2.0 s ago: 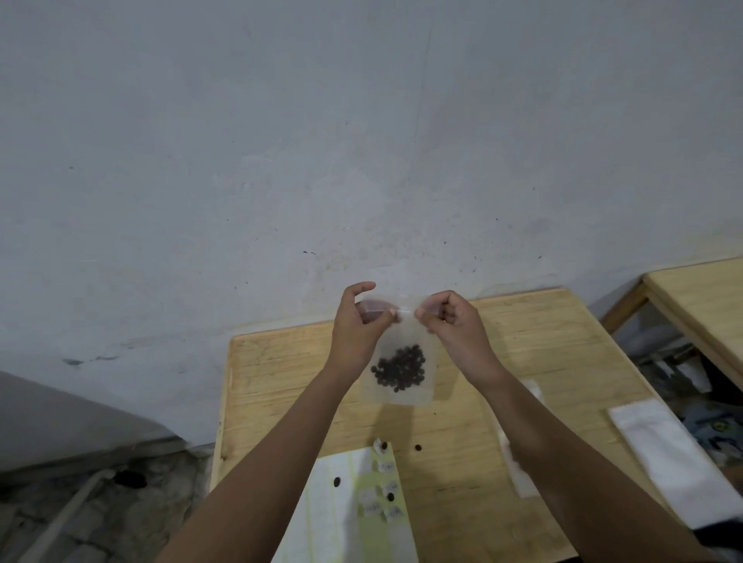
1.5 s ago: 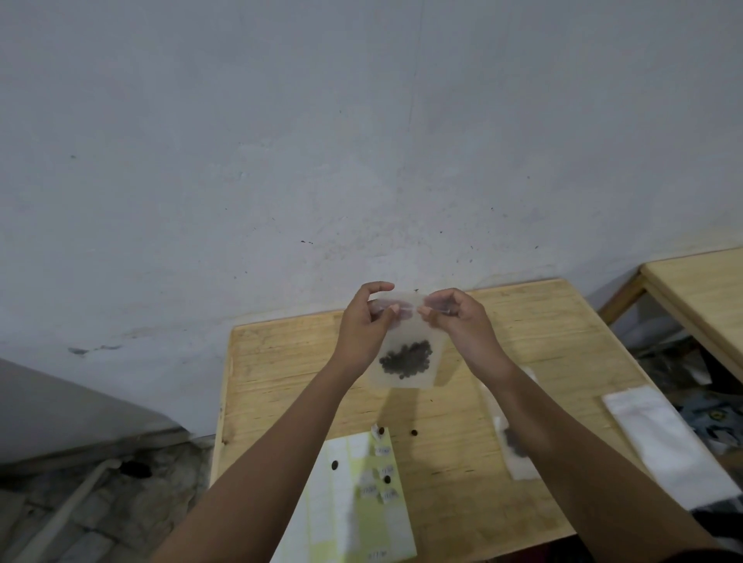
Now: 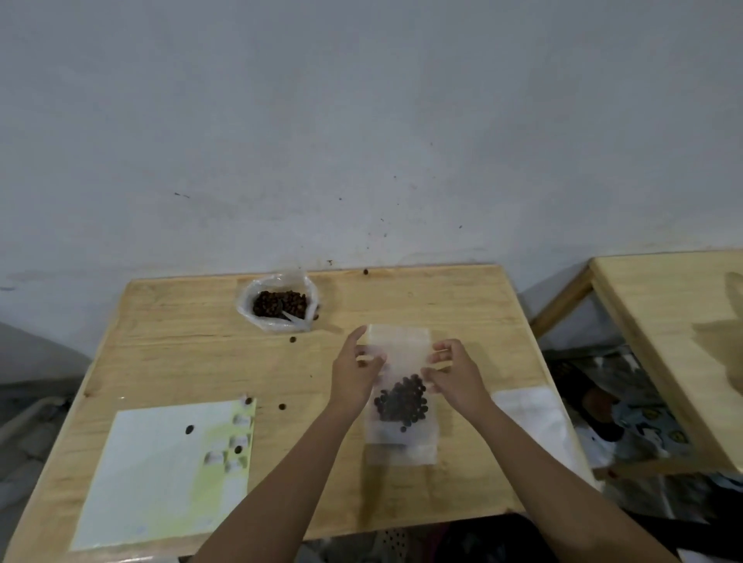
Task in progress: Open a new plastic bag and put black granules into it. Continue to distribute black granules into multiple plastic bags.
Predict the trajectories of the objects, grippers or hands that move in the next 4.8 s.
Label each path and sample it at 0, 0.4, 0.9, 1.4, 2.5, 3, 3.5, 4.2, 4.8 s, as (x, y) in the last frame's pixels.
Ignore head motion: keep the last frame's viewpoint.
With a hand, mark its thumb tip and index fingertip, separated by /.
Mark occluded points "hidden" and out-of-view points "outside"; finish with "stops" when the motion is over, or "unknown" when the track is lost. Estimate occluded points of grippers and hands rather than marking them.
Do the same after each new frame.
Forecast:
translucent zip pouch: (399, 385) (401, 404) stops
translucent zip pouch: (543, 430) (543, 430) (543, 430) (530, 445) (489, 346) (358, 279) (341, 267) (369, 246) (384, 265)
left hand: (383, 354)/(366, 327) (382, 382)/(362, 350) (438, 351)/(423, 328) (525, 457)/(497, 389) (470, 325)/(468, 302) (344, 253)/(343, 244) (357, 253)/(348, 229) (359, 247)/(367, 223) (368, 244)/(369, 233)
right hand: (421, 369)/(432, 350) (420, 391)/(426, 369) (484, 375)/(487, 364) (550, 432)/(563, 425) (512, 318)/(513, 312) (361, 246)/(360, 240) (348, 229)/(347, 234) (369, 229)/(370, 218) (389, 247)/(382, 234)

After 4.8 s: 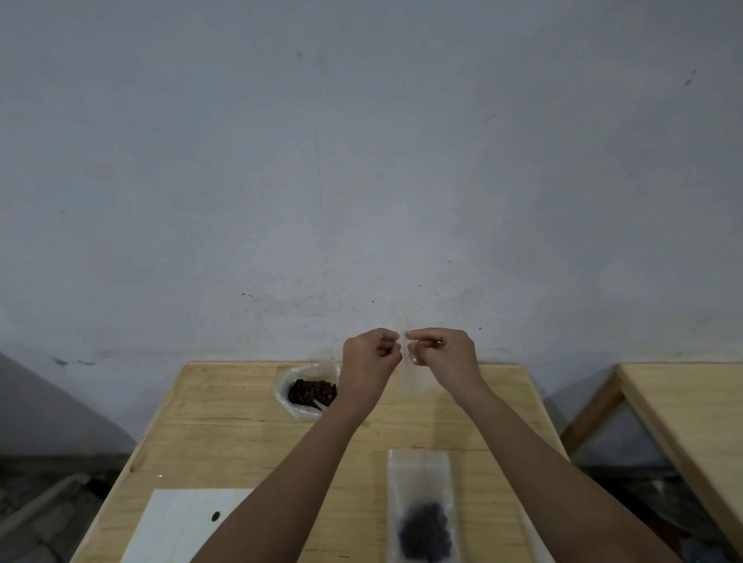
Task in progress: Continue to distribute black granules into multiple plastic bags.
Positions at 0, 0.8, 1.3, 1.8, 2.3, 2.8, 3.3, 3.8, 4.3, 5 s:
translucent zip pouch: (409, 364) (414, 371) (375, 359) (274, 345) (240, 367) (232, 374) (239, 382) (278, 385) (249, 389) (256, 401)
metal spoon: (320, 406) (320, 406) (320, 406) (320, 406) (330, 397) (333, 390) (337, 395) (342, 386) (332, 398) (347, 397)
left hand: (395, 345)/(396, 336) (446, 409)/(412, 317) (391, 381)/(376, 317) (302, 367)/(290, 309) (270, 384)/(257, 334) (259, 395)/(255, 342) (264, 408)/(259, 355) (302, 412)/(303, 363) (272, 411)/(276, 368) (278, 424)/(277, 372)
right hand: (413, 349)/(407, 338) (425, 346)/(418, 334) (398, 343)/(396, 341) (335, 345)/(333, 346) (336, 400)/(329, 410) (340, 383)/(335, 385) (358, 397)/(350, 398) (370, 378)/(358, 377) (343, 396)/(336, 394) (371, 402)/(365, 401)

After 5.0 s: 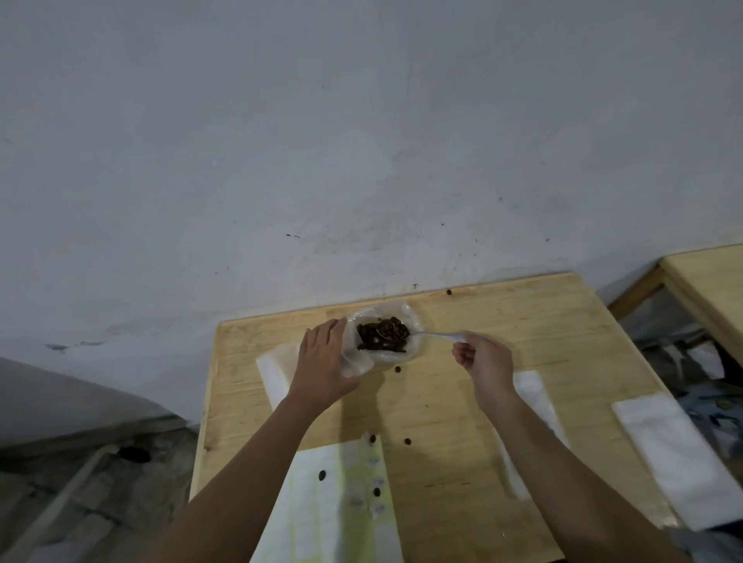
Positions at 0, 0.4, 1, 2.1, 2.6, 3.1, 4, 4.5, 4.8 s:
translucent zip pouch: (344, 358) (379, 357) (322, 370) (356, 366) (336, 370) (367, 345) (383, 339) (385, 345) (395, 347)
metal spoon: (427, 334) (447, 341) (402, 348) (428, 334) (403, 352) hidden hidden hidden hidden
left hand: (362, 374)/(345, 320) (403, 371)/(388, 326) (338, 388)/(319, 336) (381, 382)/(358, 335) (360, 384)/(336, 325) (389, 339)/(365, 294) (359, 297)/(353, 278) (379, 303)/(375, 286) (396, 308)/(386, 287)
right hand: (464, 336)/(457, 336) (491, 338)/(481, 338) (423, 345)/(413, 345) (464, 329)/(453, 328) (429, 351)/(422, 352) (390, 323)/(377, 315) (404, 297)/(419, 290) (394, 304)/(416, 285) (404, 308)/(421, 293)

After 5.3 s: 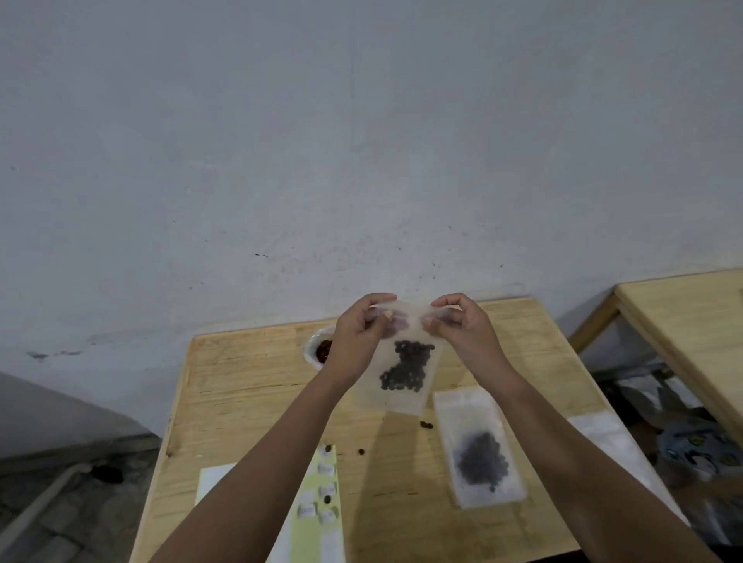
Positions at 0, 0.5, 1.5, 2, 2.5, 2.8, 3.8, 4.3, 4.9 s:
translucent zip pouch: (404, 358) (466, 365) (471, 443) (465, 448) stops
translucent zip pouch: (621, 455) (621, 455) (621, 455) (621, 455) (614, 466) (612, 467) (528, 389) (362, 308) (301, 275)
left hand: (389, 314)/(395, 300) (449, 342)/(435, 308) (462, 434)/(437, 403) (551, 413)/(540, 387) (606, 482)/(570, 426) (602, 483)/(572, 428) (488, 359)/(489, 348) (363, 297)/(361, 279) (317, 281)/(303, 249)
right hand: (422, 322)/(433, 311) (493, 325)/(503, 314) (502, 433)/(494, 404) (611, 431)/(609, 419) (631, 475)/(638, 467) (626, 471)/(635, 458) (529, 355)/(520, 344) (358, 275)/(360, 266) (299, 251)/(299, 243)

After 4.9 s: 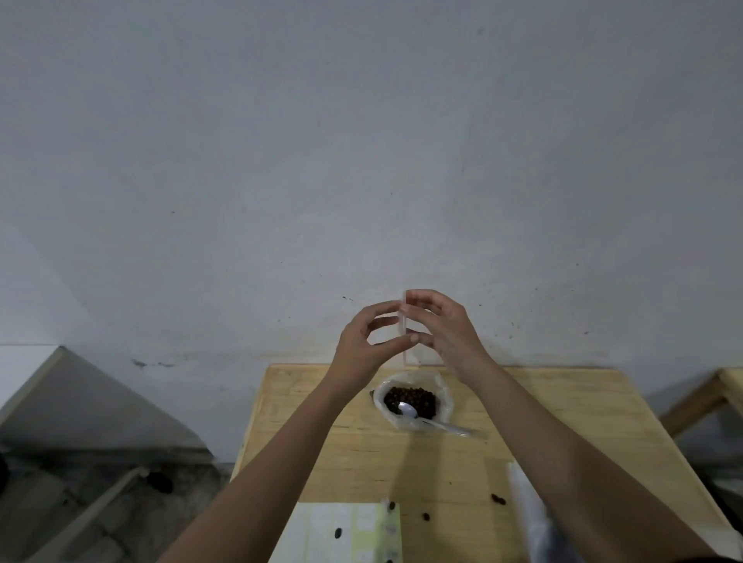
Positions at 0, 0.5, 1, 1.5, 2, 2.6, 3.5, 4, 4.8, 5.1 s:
translucent zip pouch: (404, 329) (397, 321) (391, 328) (401, 344) (409, 347) (394, 378) (383, 373) (374, 367) (359, 367) (361, 369)
left hand: (416, 335)/(403, 302) (409, 322)/(405, 299) (401, 330)/(399, 310) (410, 339)/(408, 317) (410, 336)/(414, 322) (388, 348)/(397, 348) (418, 409)/(385, 318) (418, 393)/(381, 315) (402, 408)/(376, 314) (402, 410)/(378, 327)
right hand: (400, 304)/(400, 296) (407, 297)/(403, 290) (394, 300)/(399, 297) (404, 310)/(409, 305) (417, 313)/(409, 316) (398, 344)/(400, 339) (408, 345)/(397, 338) (391, 354)/(371, 355) (373, 368)/(367, 348) (370, 376)/(366, 362)

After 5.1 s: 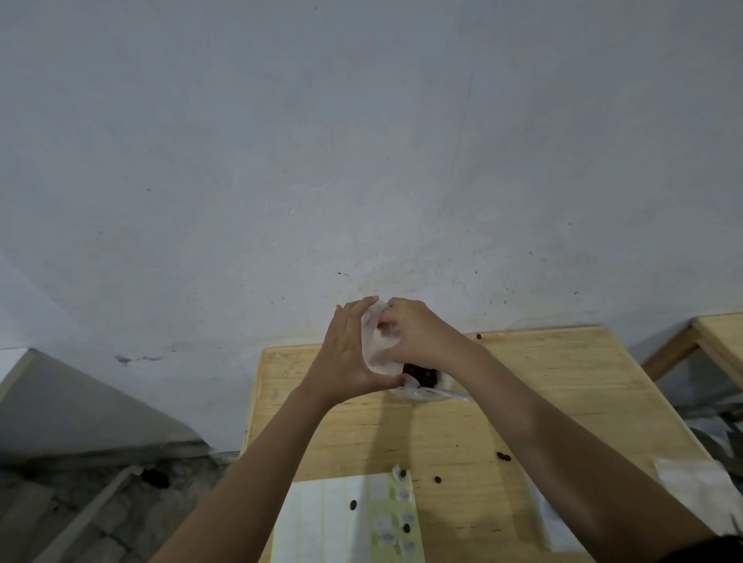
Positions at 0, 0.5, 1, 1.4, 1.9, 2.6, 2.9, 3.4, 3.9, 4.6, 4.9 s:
translucent zip pouch: (376, 339) (356, 361) (362, 379) (357, 387) (359, 389) (397, 378) (380, 382) (358, 394) (361, 390) (373, 383) (364, 387)
metal spoon: (441, 392) (441, 392) (438, 377) (433, 369) (429, 374) (466, 356) (450, 363) (429, 386) (438, 372) (449, 363) (427, 378)
left hand: (415, 378)/(384, 297) (390, 392)/(353, 323) (393, 410)/(358, 342) (388, 417)/(356, 352) (386, 417)/(356, 354) (424, 402)/(399, 344) (405, 399)/(375, 350) (386, 419)/(354, 359) (386, 412)/(358, 354) (400, 405)/(367, 348) (390, 411)/(360, 353)
right hand: (378, 348)/(371, 335) (450, 374)/(453, 362) (458, 373)/(452, 376) (450, 367)/(446, 365) (454, 378)/(450, 375) (497, 350)/(490, 350) (472, 361)/(465, 358) (448, 384)/(441, 384) (470, 375)/(464, 370) (470, 362)/(463, 359) (447, 375)/(440, 376)

